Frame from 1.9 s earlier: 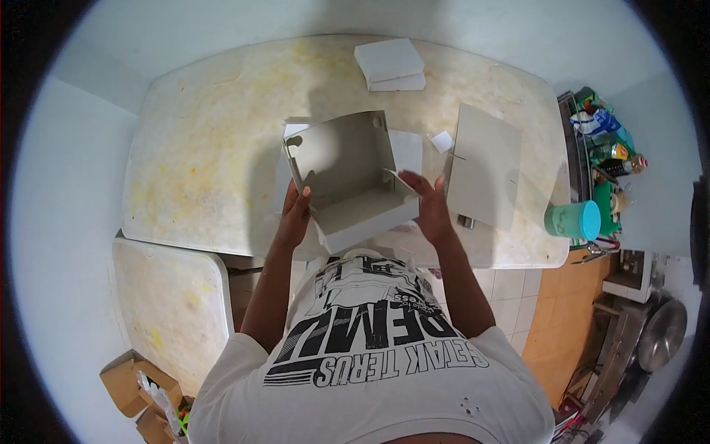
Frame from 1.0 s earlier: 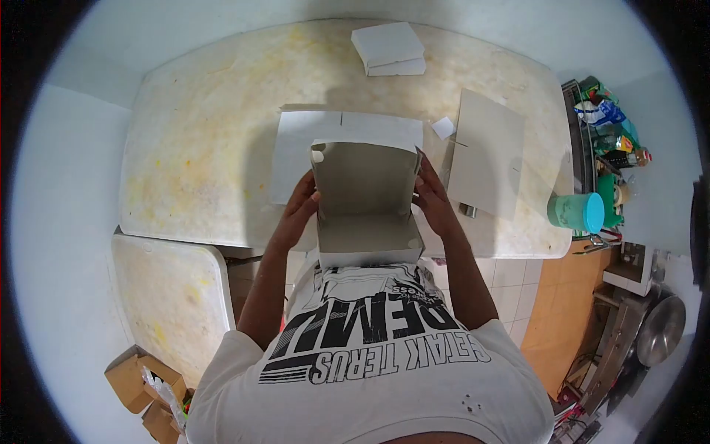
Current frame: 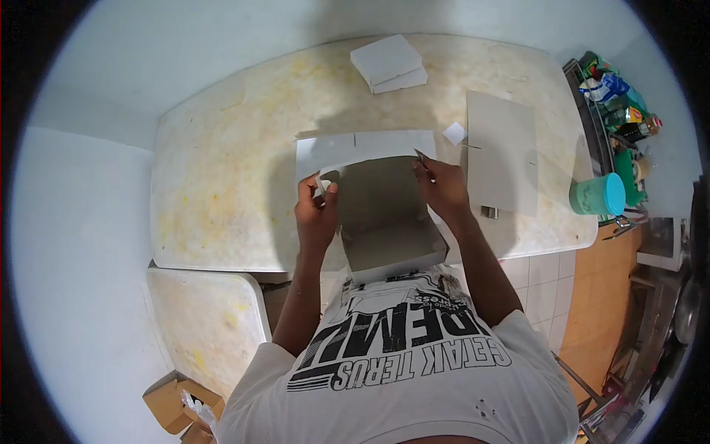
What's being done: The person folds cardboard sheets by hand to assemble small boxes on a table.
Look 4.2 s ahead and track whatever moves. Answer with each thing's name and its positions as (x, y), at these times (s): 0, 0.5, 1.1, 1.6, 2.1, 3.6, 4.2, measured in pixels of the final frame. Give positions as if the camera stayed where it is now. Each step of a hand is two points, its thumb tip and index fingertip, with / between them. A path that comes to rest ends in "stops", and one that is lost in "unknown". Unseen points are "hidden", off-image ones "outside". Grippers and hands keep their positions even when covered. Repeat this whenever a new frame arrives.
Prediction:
white cardboard box with hinged lid: (384, 216) (386, 220) (377, 218) (381, 215) (372, 186) (351, 246) (246, 318)
left hand: (333, 187)/(322, 176) (328, 183)/(329, 193) (317, 174)/(316, 164) (334, 186)/(334, 179) (340, 189)/(333, 162) (333, 266)/(330, 266) (236, 342)/(239, 333)
right hand: (412, 169)/(415, 158) (418, 168)/(422, 152) (422, 163)/(423, 152) (420, 170)/(415, 168) (421, 167)/(408, 151) (387, 255)/(384, 224) (308, 311)/(299, 300)

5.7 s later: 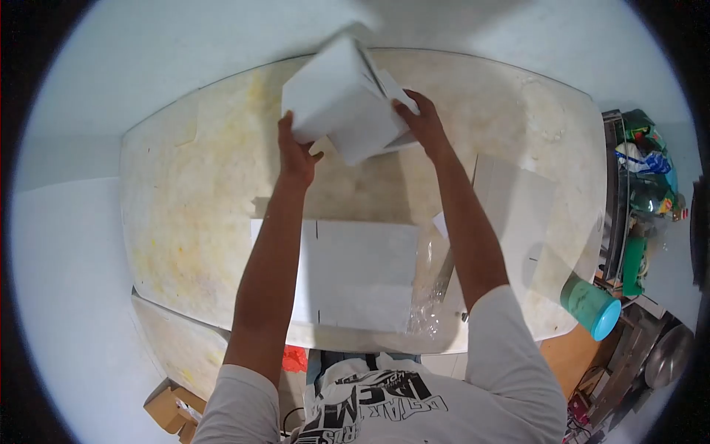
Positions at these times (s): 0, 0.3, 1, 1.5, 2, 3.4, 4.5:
white cardboard box with hinged lid: (327, 89) (378, 120) (171, 364) (187, 394) (186, 401) (192, 405) (192, 405)
small closed white box: (366, 128) (365, 162) (222, 332) (219, 378) (207, 373) stops
small closed white box: (399, 117) (331, 202) (236, 342) (213, 382) (203, 384) hidden hidden
flat grey cardboard sheet: (513, 228) (513, 228) (513, 228) (513, 228) (513, 228) (503, 230) (337, 229)
left hand: (288, 112)/(297, 116) (326, 117)/(342, 121) (162, 360)/(176, 340) (194, 407)/(203, 396) (198, 403)/(188, 406) (340, 333)/(336, 308) (299, 319)/(296, 304)
right hand: (394, 101)/(401, 93) (439, 105)/(412, 103) (174, 347)/(188, 328) (186, 382)/(194, 371) (279, 354)/(286, 346) (459, 302)/(467, 287) (345, 313)/(354, 300)

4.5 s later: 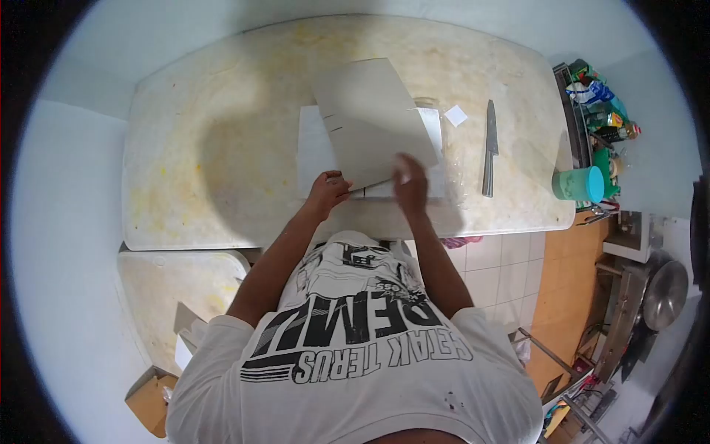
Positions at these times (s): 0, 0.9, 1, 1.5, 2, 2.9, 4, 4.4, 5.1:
left hand: (350, 179)/(342, 176) (340, 178)/(333, 168) (345, 179)/(338, 164) (350, 190)/(349, 167) (339, 179)/(349, 170) (339, 193)/(345, 174) (339, 144)/(319, 130) (347, 139)/(335, 117) (342, 143)/(345, 124)
right hand: (391, 173)/(400, 155) (406, 174)/(420, 157) (403, 178)/(416, 159) (393, 194)/(398, 166) (395, 185)/(389, 166) (389, 198)/(390, 169) (401, 147)/(419, 132) (394, 147)/(412, 128) (404, 147)/(401, 128)

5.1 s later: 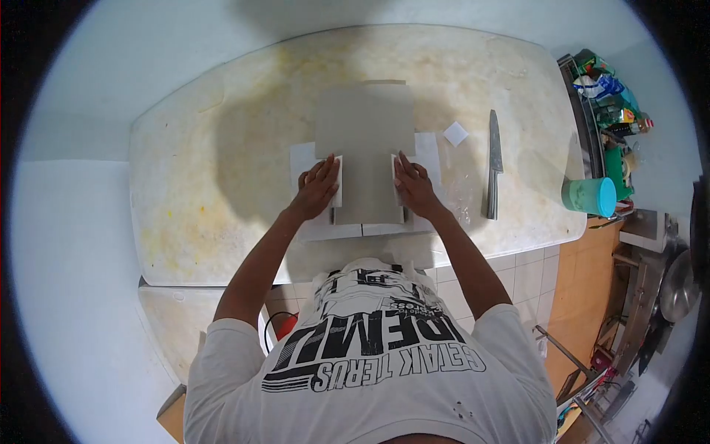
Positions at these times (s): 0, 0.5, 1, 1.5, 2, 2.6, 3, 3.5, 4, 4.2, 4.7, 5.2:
white cardboard box with hinged lid: (210, 380) (210, 380) (210, 380) (210, 380) (210, 380) (210, 380) (210, 380) (210, 380) (212, 387) (213, 383) (184, 252) (278, 192)
flat grey cardboard sheet: (365, 152) (365, 152) (366, 154) (365, 153) (368, 153) (367, 153) (368, 154) (379, 160) (380, 157) (377, 155) (364, 165) (364, 165)
left hand: (335, 185)/(337, 163) (333, 180)/(334, 157) (335, 184)/(329, 167) (326, 183)/(326, 170) (321, 183)/(319, 173) (333, 191)/(328, 176) (332, 191)/(334, 179) (282, 274)/(276, 268) (216, 389)/(229, 383) (215, 376)/(222, 371) (178, 278)/(188, 255) (155, 264)/(168, 226)
right hand: (399, 182)/(395, 161) (397, 177)/(392, 152) (357, 180)/(362, 166) (341, 174)/(340, 170) (349, 173)/(348, 169) (348, 174)/(349, 171) (421, 155)/(436, 143) (422, 186)/(424, 169) (422, 184)/(424, 168) (418, 180)/(423, 166) (248, 252)/(216, 204) (329, 189)/(330, 180)

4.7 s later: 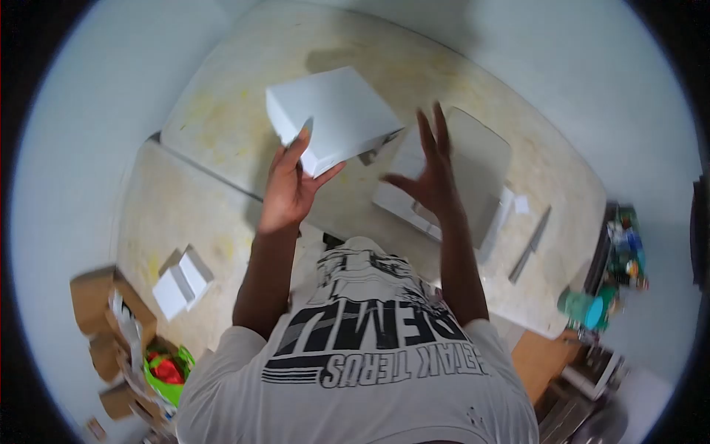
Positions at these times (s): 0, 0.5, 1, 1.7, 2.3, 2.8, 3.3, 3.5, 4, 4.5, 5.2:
white cardboard box with hinged lid: (331, 117) (427, 147) (303, 192) (289, 142) (298, 149) stops
flat grey cardboard sheet: (472, 178) (472, 178) (472, 178) (472, 178) (465, 211) (443, 270) (526, 182) (495, 192) (453, 206) (466, 201) (473, 210)
left hand: (303, 133)/(317, 124) (379, 88)/(397, 80) (279, 186)/(284, 182) (270, 160)/(272, 158) (273, 160)/(264, 159) (266, 202)/(251, 198) (390, 193)/(361, 162) (417, 176)/(373, 131) (405, 189)/(395, 173) (431, 194)/(435, 162) (435, 190)/(432, 164)
right hand: (386, 169)/(421, 110) (475, 175)/(463, 171) (370, 217)/(370, 196) (503, 178)/(518, 179) (511, 216)/(513, 211) (495, 274)/(504, 283) (551, 268)/(558, 269) (577, 223)/(587, 210) (485, 239)/(492, 235) (523, 231)/(514, 220) (522, 247)/(517, 245)

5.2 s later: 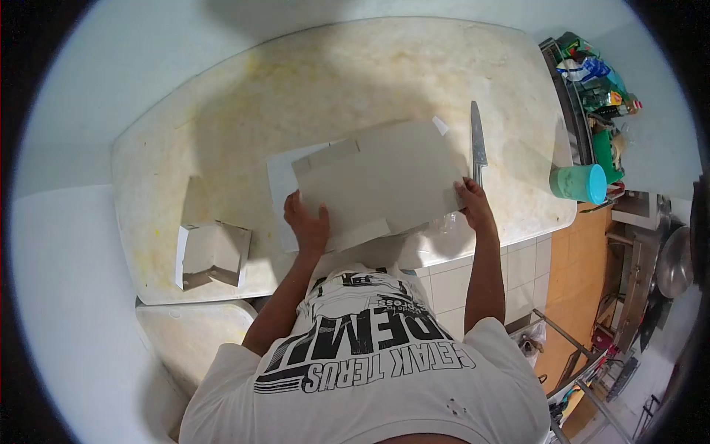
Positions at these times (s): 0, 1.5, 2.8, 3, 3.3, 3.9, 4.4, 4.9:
white cardboard box with hinged lid: (213, 255) (213, 255) (200, 312) (189, 322) (207, 364) (225, 401) (225, 401) hidden
left hand: (321, 206)/(298, 189) (260, 243)/(240, 241) (217, 337)/(223, 331) (203, 346)/(208, 337) (219, 397)/(221, 393) (228, 394)/(228, 393) (312, 239)/(322, 238) (318, 228)/(323, 229)
right hand: (458, 183)/(454, 180) (341, 236)/(338, 232) (192, 289)/(192, 274) (188, 291)/(189, 276) (294, 269)/(287, 257) (332, 244)/(333, 229) (322, 233)/(322, 224) (328, 220)/(328, 215)

